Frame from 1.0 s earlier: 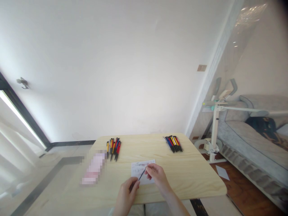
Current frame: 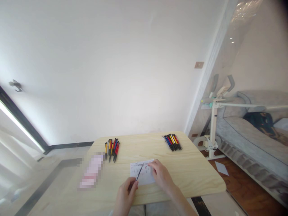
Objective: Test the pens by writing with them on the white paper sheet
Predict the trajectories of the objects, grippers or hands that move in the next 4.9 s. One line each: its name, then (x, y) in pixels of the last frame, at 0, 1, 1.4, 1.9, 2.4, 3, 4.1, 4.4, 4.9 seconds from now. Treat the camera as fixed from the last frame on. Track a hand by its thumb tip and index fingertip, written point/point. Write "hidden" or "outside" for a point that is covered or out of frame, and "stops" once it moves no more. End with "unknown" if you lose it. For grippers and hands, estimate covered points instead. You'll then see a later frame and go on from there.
pen with black grip and dark refill: (137, 179) (136, 177) (135, 177) (131, 173) (131, 173) (136, 174) (135, 174) (137, 177) (137, 179)
white paper sheet with scribbles: (143, 172) (142, 173) (141, 175) (143, 175) (144, 175) (144, 178) (141, 175) stops
left hand: (138, 182)/(138, 182) (137, 182)/(137, 182) (136, 181)/(136, 180) (132, 179)/(132, 177) (133, 177)/(133, 177) (137, 177)/(138, 181) (136, 179)/(137, 180) (137, 181)/(137, 182) (139, 183)/(138, 184)
right hand: (154, 168)/(148, 166) (152, 172)/(148, 174) (151, 176)/(148, 176) (151, 177)/(149, 177) (155, 170)/(155, 171) (155, 172)/(155, 173) (156, 173)/(156, 175) (157, 173)/(157, 175) (158, 170)/(159, 174)

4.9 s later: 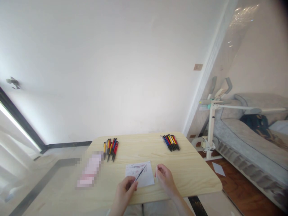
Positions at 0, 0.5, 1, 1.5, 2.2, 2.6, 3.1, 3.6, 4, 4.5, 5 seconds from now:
clear plastic pen barrel: (157, 173) (156, 173) (156, 171) (156, 171) (156, 171) (156, 170) (157, 168) (157, 167) (154, 163) stops
right hand: (157, 169)/(157, 173) (156, 170)/(155, 168) (156, 170)/(154, 167) (156, 171)/(156, 169) (156, 170)/(156, 168) (157, 168)/(156, 171) (157, 166)/(157, 169) (157, 162)/(156, 168) (156, 159)/(155, 165) (154, 159)/(153, 164) (153, 159)/(153, 164)

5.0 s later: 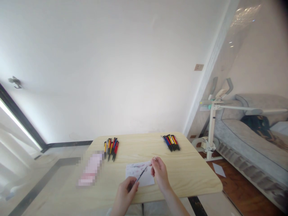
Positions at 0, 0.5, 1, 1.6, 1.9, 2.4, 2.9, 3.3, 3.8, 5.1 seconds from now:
clear plastic pen barrel: (152, 163) (152, 164) (151, 165) (150, 166) (149, 167) (145, 170) (144, 173) stops
right hand: (153, 159)/(153, 164) (151, 161)/(152, 165) (150, 162)/(151, 166) (150, 162)/(150, 166) (149, 163)/(150, 167) (147, 165)/(148, 170) (146, 166)/(146, 171) (145, 167)/(145, 171) (145, 168)/(145, 172) (144, 169)/(145, 174)

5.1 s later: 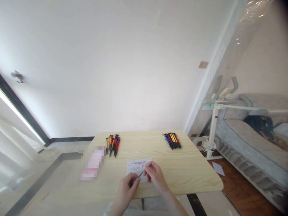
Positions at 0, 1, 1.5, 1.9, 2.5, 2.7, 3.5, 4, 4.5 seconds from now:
right hand: (146, 166)/(146, 170) (151, 164)/(147, 163) (150, 164)/(147, 164) (150, 164)/(147, 164) (150, 164)/(149, 168) (150, 164)/(150, 169) (151, 167)/(149, 165) (151, 166)/(148, 167) (150, 166)/(151, 172)

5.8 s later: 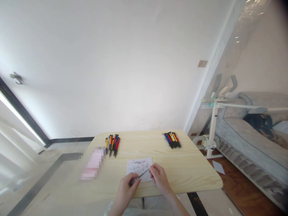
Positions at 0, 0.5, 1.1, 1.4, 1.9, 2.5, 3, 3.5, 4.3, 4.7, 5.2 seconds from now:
right hand: (150, 166)/(151, 174) (151, 167)/(150, 167) (152, 168)/(150, 168) (151, 168)/(150, 168) (150, 167)/(152, 172) (151, 166)/(151, 168) (149, 171)/(150, 167) (149, 170)/(150, 168) (149, 168)/(151, 171) (150, 167)/(150, 169) (151, 168)/(150, 169)

